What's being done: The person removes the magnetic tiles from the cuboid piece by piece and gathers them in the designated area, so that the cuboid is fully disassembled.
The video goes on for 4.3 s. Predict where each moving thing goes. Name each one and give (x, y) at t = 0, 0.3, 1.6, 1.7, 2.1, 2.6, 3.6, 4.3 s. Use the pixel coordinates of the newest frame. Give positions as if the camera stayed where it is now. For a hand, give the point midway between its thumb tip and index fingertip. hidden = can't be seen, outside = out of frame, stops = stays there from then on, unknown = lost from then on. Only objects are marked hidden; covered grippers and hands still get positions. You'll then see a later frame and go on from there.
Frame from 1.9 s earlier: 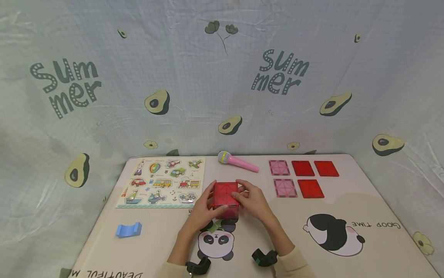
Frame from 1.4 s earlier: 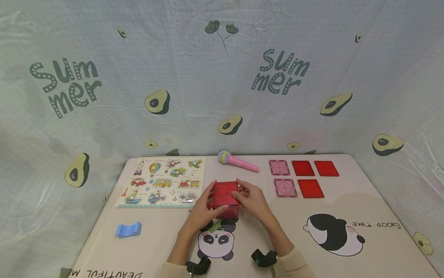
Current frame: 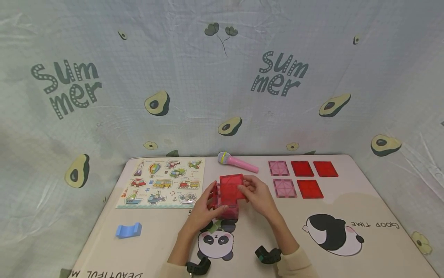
red square magnetic tile: (232, 187) (235, 186) (288, 181) (294, 181) (316, 181) (333, 183) (338, 188) (337, 188)
right hand: (237, 183) (240, 182) (294, 177) (301, 177) (323, 178) (341, 179) (348, 184) (339, 187)

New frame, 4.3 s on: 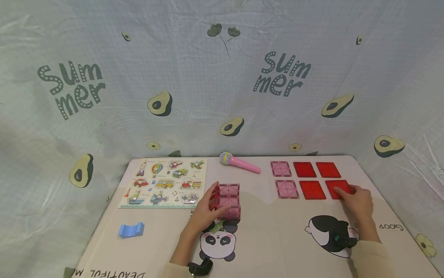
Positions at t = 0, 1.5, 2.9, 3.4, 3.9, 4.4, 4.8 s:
right hand: (342, 188) (329, 172) (279, 171) (258, 180) (241, 193) (234, 205) (234, 209)

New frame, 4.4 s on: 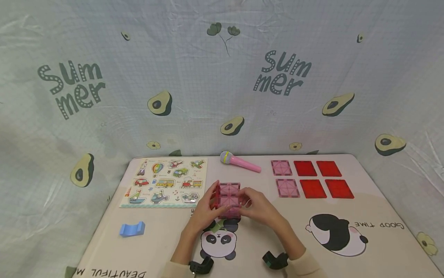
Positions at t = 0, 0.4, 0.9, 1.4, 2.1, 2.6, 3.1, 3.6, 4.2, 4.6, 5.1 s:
pink square magnetic tile: (230, 212) (229, 211) (229, 212) (229, 213) (231, 214) (234, 212) (239, 206) (251, 202) (267, 203) (278, 206) (288, 211)
right hand: (234, 204) (234, 208) (233, 211) (233, 214) (234, 216) (238, 216) (242, 210) (255, 206) (271, 205) (282, 206) (292, 210)

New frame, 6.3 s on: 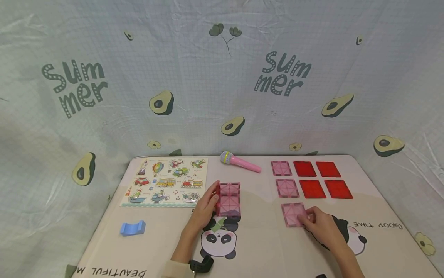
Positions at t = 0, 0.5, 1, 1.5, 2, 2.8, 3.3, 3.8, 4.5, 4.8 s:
right hand: (300, 217) (299, 218) (299, 211) (290, 199) (278, 191) (257, 186) (243, 185) (235, 187) (234, 190) (233, 191)

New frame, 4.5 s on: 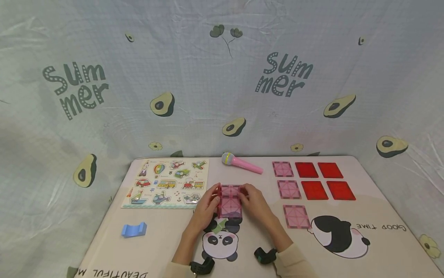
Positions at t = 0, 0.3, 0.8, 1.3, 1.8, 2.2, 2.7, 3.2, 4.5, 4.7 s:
pink square magnetic tile: (231, 191) (231, 191) (232, 190) (233, 186) (234, 186) (241, 181) (252, 181) (263, 179) (313, 192) (317, 195)
right hand: (235, 192) (234, 192) (234, 192) (236, 191) (237, 190) (242, 185) (253, 183) (265, 182) (319, 191) (324, 195)

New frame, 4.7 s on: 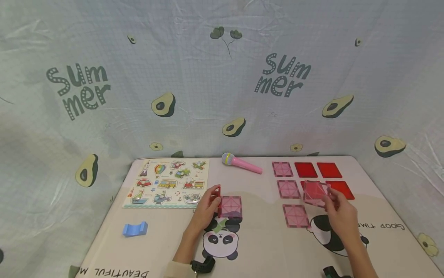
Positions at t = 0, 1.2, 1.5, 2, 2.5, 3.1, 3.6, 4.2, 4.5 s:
pink square magnetic tile: (316, 194) (326, 214) stops
right hand: (323, 194) (335, 210) (331, 211) (328, 215) (328, 216) (324, 204) (303, 188) (281, 181) (272, 181)

